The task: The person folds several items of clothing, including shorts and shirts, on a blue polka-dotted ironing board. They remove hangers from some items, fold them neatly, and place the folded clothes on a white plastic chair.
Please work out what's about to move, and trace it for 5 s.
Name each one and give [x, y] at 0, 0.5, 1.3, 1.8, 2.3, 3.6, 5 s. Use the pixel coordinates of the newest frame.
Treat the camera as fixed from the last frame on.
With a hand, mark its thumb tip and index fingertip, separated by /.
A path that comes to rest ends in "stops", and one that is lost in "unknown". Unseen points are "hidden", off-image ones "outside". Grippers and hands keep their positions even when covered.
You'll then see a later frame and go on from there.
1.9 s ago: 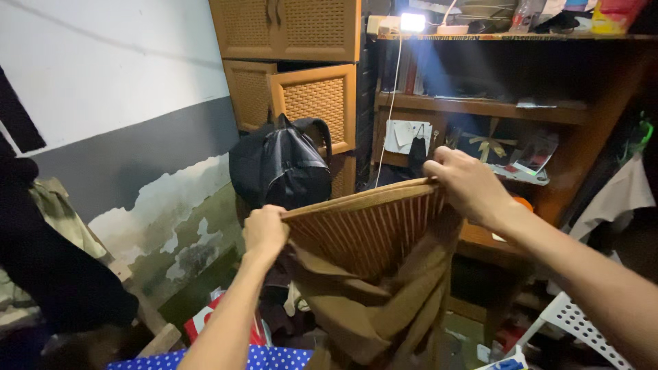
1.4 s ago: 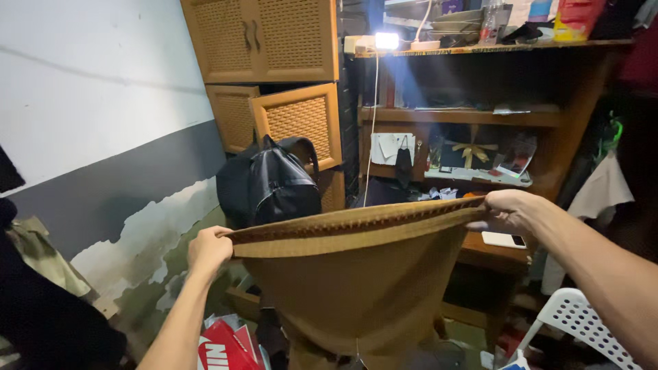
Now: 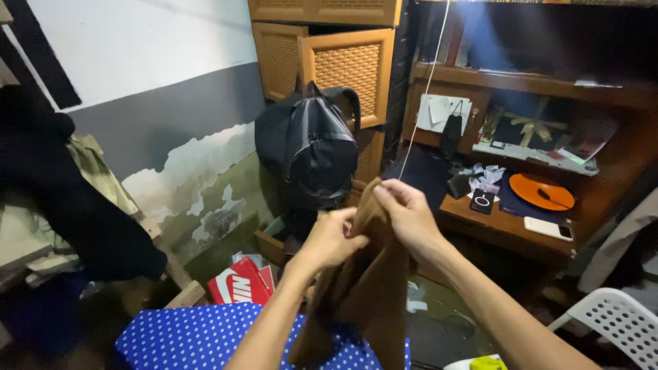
brown ribbed shirt: [365, 288] [410, 318] [343, 329] [313, 335] [310, 365] [304, 351] outside
left hand: [366, 242]/[364, 221] [366, 322]/[356, 281] [266, 296]/[273, 286] [230, 258]/[237, 256] [273, 329]/[281, 303] [217, 274]/[216, 274] outside
right hand: [378, 189]/[371, 194] [409, 224]/[407, 237] [403, 236]/[385, 239] [396, 298]/[414, 294] [319, 302]/[311, 293] [425, 308]/[416, 295] outside

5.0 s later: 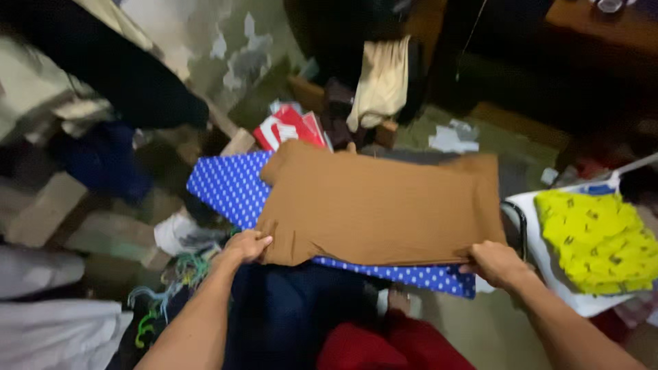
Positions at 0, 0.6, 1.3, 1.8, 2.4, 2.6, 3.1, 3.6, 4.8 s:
brown ribbed shirt: [380, 208] [373, 228] [380, 206] [378, 211] [381, 209] [364, 206] [363, 209] [361, 213] [367, 212]
left hand: [271, 237]/[264, 239] [257, 255]/[247, 248] [303, 213]/[285, 194] [281, 231]/[266, 222] [250, 216]/[250, 216] [225, 204]/[222, 210] [234, 214]/[238, 215] [234, 219]/[229, 219] [254, 222]/[244, 216]
right hand: [462, 269]/[459, 253] [463, 311]/[468, 309] [474, 253]/[488, 224] [485, 248]/[492, 239] [508, 253]/[498, 260] [490, 244]/[480, 251] [499, 268]/[495, 276] [475, 283]/[478, 284] [488, 272]/[501, 274]

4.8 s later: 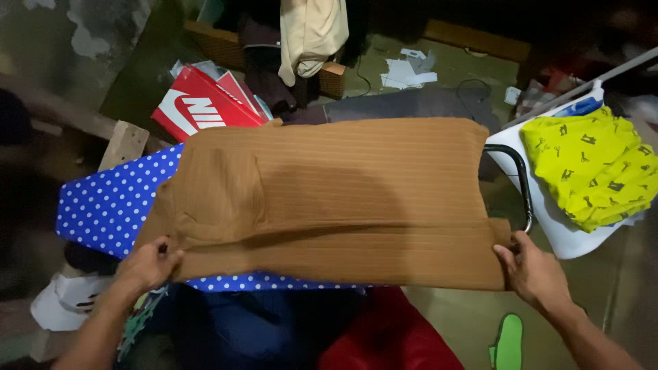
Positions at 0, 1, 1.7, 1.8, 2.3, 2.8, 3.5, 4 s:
brown ribbed shirt: [331, 203] [308, 186] [313, 197] [317, 198] [302, 188] [313, 191] stops
left hand: [180, 251]/[164, 245] [192, 199]/[187, 186] [232, 238]/[218, 219] [233, 235]/[219, 218] [160, 212]/[201, 199] [230, 232]/[216, 229] [182, 233]/[177, 235] [195, 226]/[196, 206]
right hand: [496, 249]/[511, 245] [229, 184]/[255, 155] [253, 151]/[255, 140] [261, 146]/[267, 134] [238, 244]/[224, 233] [248, 216]/[262, 207] [253, 244]/[253, 240] [253, 232]/[255, 211]

